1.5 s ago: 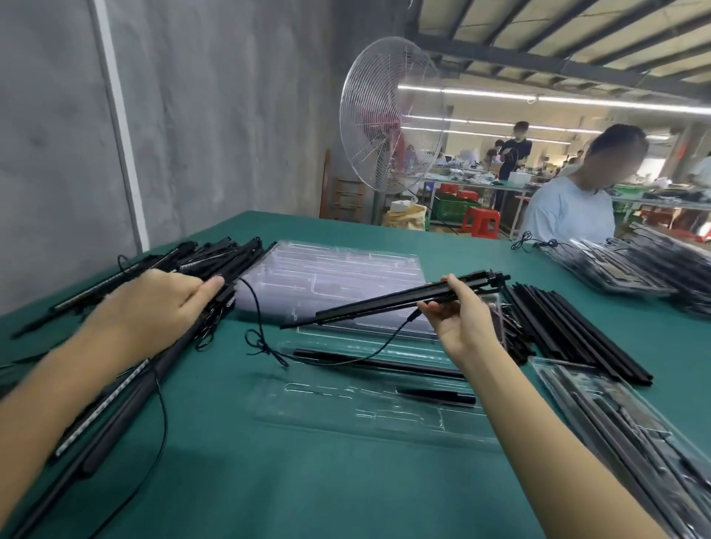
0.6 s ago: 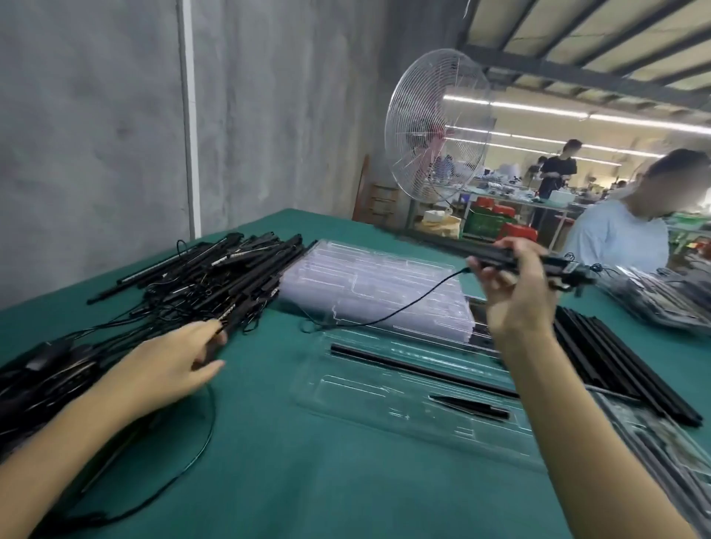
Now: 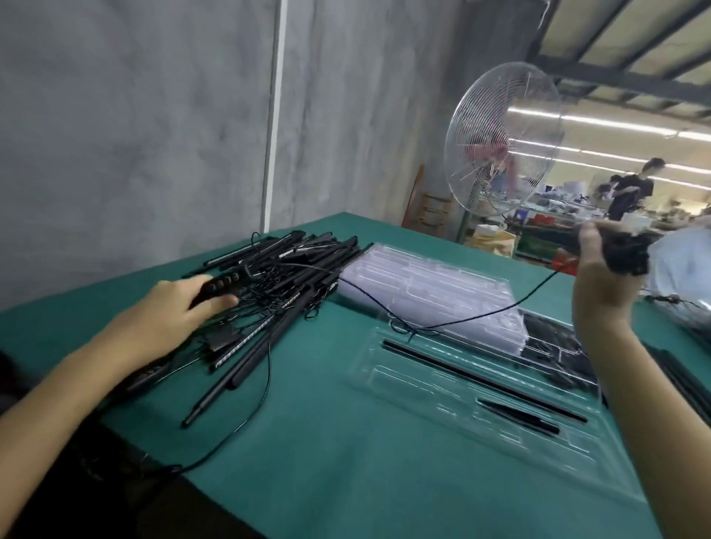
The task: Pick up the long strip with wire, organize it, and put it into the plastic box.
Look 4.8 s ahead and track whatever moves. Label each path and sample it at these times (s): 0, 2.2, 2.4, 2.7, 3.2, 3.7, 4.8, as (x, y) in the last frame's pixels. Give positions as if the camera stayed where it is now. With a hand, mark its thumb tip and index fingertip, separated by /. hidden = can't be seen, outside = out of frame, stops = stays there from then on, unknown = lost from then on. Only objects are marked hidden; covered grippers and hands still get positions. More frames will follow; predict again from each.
black long light strip with USB cable: (605, 247) (525, 350) (510, 340) (580, 231) (523, 158) (461, 304) (480, 323)
left hand: (236, 299)/(221, 308) (408, 309)/(403, 292) (481, 345)/(478, 329) (506, 277)/(501, 287) (561, 164)/(590, 181) (492, 307)/(496, 318) (395, 374)/(361, 372)
right hand: (591, 225)/(588, 225) (598, 343)/(579, 352) (594, 326)/(570, 337) (516, 344)/(537, 298) (467, 335)/(470, 294) (541, 421)/(514, 424) (548, 366)/(534, 360)

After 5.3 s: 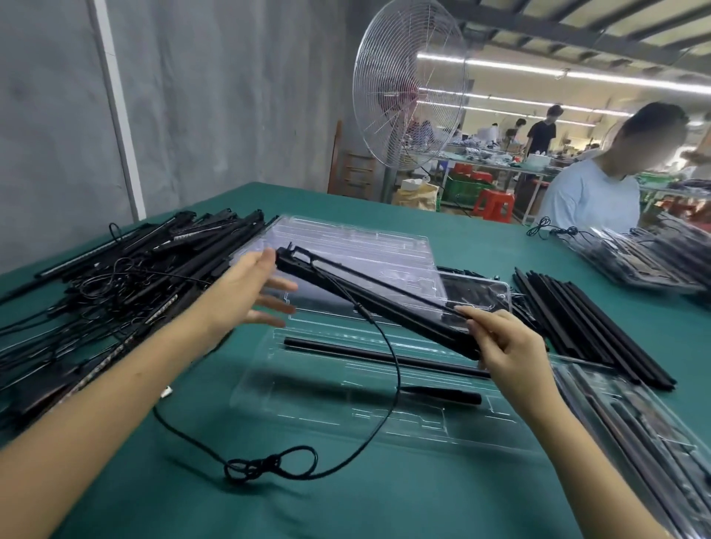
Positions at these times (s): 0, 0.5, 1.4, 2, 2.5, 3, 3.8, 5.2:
black long light strip with USB cable: (381, 302) (381, 349) (379, 360) (378, 370) stops
left hand: (274, 250)/(286, 262) (291, 316)/(289, 320) (296, 330)/(292, 330) (297, 346)/(296, 339) (300, 347)/(315, 341) (298, 347)/(315, 337) (301, 347)/(314, 338) (300, 351)/(289, 343)
right hand: (468, 323)/(456, 303) (449, 340)/(441, 338) (435, 384)/(433, 373) (431, 400)/(436, 371) (449, 385)/(449, 371) (453, 386)/(446, 371) (443, 387)/(449, 382) (438, 395)/(448, 381)

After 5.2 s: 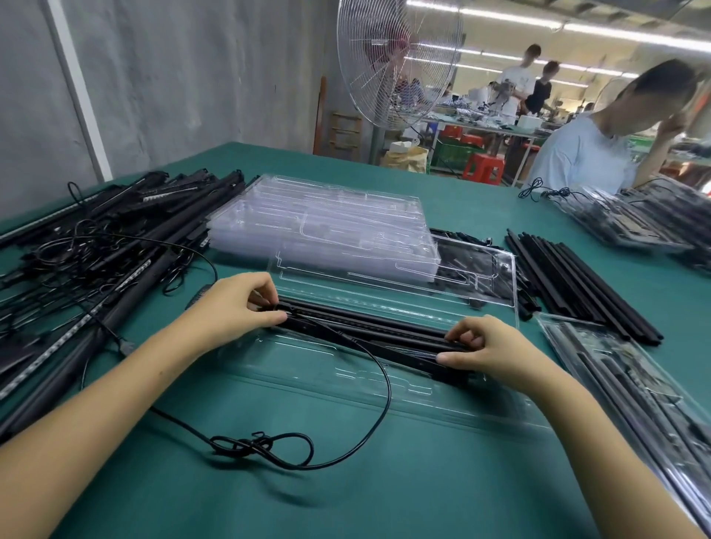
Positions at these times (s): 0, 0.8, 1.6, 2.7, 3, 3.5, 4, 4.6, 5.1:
black long light strip with USB cable: (369, 336) (374, 337) (376, 337) (370, 333) (374, 333) (380, 337) (381, 341) (387, 341) (390, 340)
left hand: (287, 316)/(275, 308) (295, 315)/(289, 308) (300, 314)/(289, 308) (306, 309)/(323, 288) (309, 320)/(335, 313) (309, 322)/(350, 318) (320, 317)/(349, 330) (354, 276)/(343, 337) (349, 288)/(345, 337)
right hand: (432, 357)/(442, 342) (433, 367)/(440, 337) (432, 365)/(441, 335) (399, 337)/(378, 341) (397, 339)/(375, 343) (325, 467)/(309, 422) (434, 346)/(425, 343) (540, 336)/(530, 338) (444, 342)/(434, 342)

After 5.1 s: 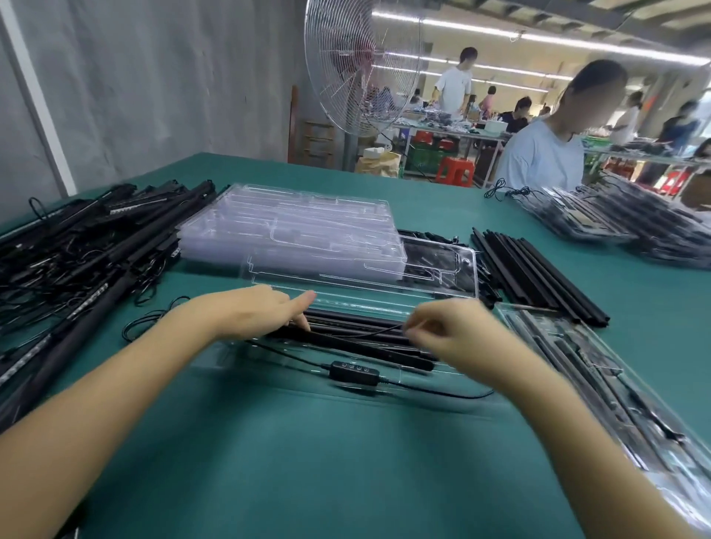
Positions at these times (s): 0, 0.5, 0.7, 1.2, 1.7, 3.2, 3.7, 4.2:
left hand: (316, 288)/(317, 335) (302, 309)/(320, 326) (302, 311)/(318, 327) (301, 319)/(319, 329) (301, 320)/(320, 326) (288, 318)/(300, 319) (289, 324)/(299, 321) (289, 326)/(301, 321)
right hand: (407, 332)/(399, 333) (377, 370)/(373, 355) (379, 375)/(376, 359) (365, 383)/(363, 364) (353, 378)/(349, 364) (334, 362)/(351, 365) (462, 320)/(469, 318) (496, 317)/(475, 299)

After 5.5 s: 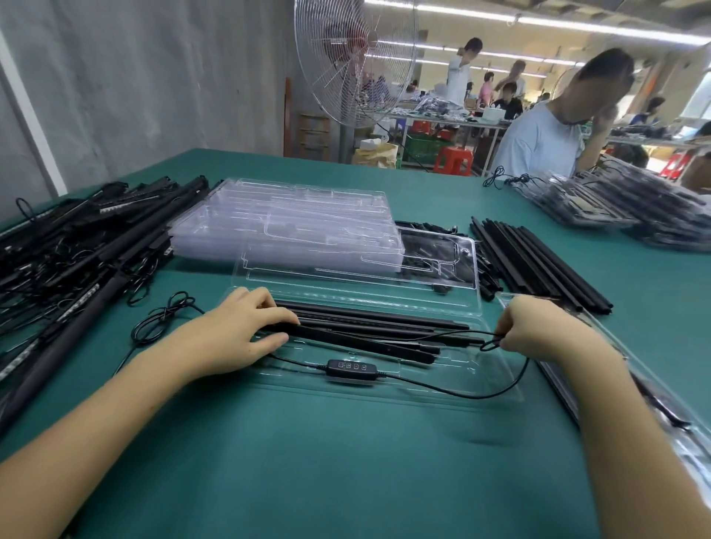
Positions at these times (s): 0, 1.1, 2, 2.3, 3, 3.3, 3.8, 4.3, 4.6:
left hand: (291, 333)/(306, 320) (281, 347)/(309, 311) (453, 397)/(438, 348) (507, 404)/(492, 371) (478, 368)/(471, 369) (473, 361)/(472, 366) (401, 343)/(418, 327) (421, 365)/(416, 359) (412, 376)/(420, 361)
right hand: (509, 339)/(500, 342) (511, 332)/(490, 336) (510, 331)/(499, 333) (510, 322)/(511, 323) (471, 292)/(473, 316) (474, 343)/(455, 332) (441, 364)/(453, 357) (437, 386)/(450, 368) (457, 392)/(445, 357)

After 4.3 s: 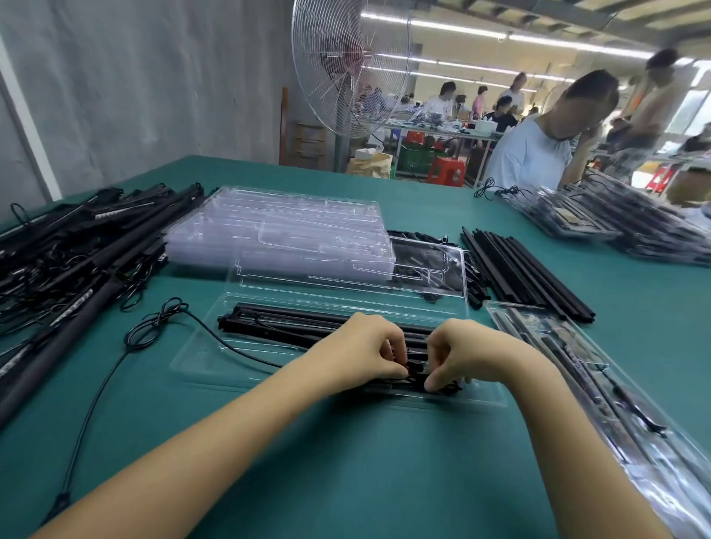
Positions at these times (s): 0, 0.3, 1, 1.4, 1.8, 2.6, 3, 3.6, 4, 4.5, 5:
left hand: (409, 371)/(404, 366) (400, 381)/(408, 367) (398, 374)/(411, 373) (406, 383)/(409, 373) (402, 372)/(408, 378) (377, 364)/(407, 377) (402, 378)/(404, 366) (414, 384)/(411, 354) (415, 383)/(418, 360) (408, 375)/(419, 357) (407, 379)/(413, 359)
right hand: (425, 392)/(437, 375) (444, 398)/(433, 363) (444, 395)/(435, 364) (441, 401)/(447, 375) (457, 393)/(457, 390) (453, 399)/(457, 381) (456, 395)/(457, 388) (455, 391)/(445, 375) (459, 389)/(437, 362) (435, 388)/(433, 365) (433, 392)/(434, 372)

